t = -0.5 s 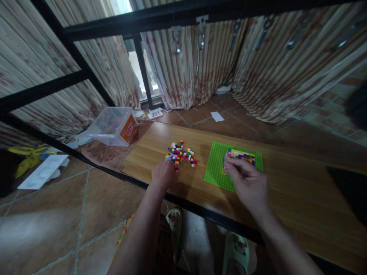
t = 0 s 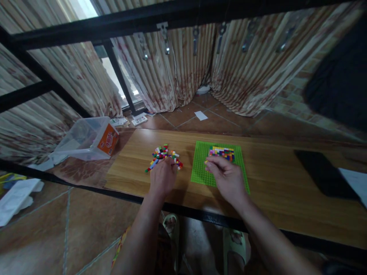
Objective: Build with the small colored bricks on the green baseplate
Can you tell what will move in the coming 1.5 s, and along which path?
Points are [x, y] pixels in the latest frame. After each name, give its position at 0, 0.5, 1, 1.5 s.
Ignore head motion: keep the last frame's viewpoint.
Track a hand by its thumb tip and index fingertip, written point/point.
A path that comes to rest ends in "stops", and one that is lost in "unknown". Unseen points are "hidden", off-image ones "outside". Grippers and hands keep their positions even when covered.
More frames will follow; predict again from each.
small green brick: hidden [202, 162] [206, 162] [213, 167]
small yellow brick: [206, 162] [206, 161] [209, 163] [217, 163]
left hand: [175, 165]/[175, 169] [203, 165]/[202, 162] [206, 166]/[202, 157] [209, 168]/[207, 156]
right hand: [207, 163]/[204, 161] [207, 161]/[205, 159] [210, 163]/[207, 162] [219, 162]/[214, 160]

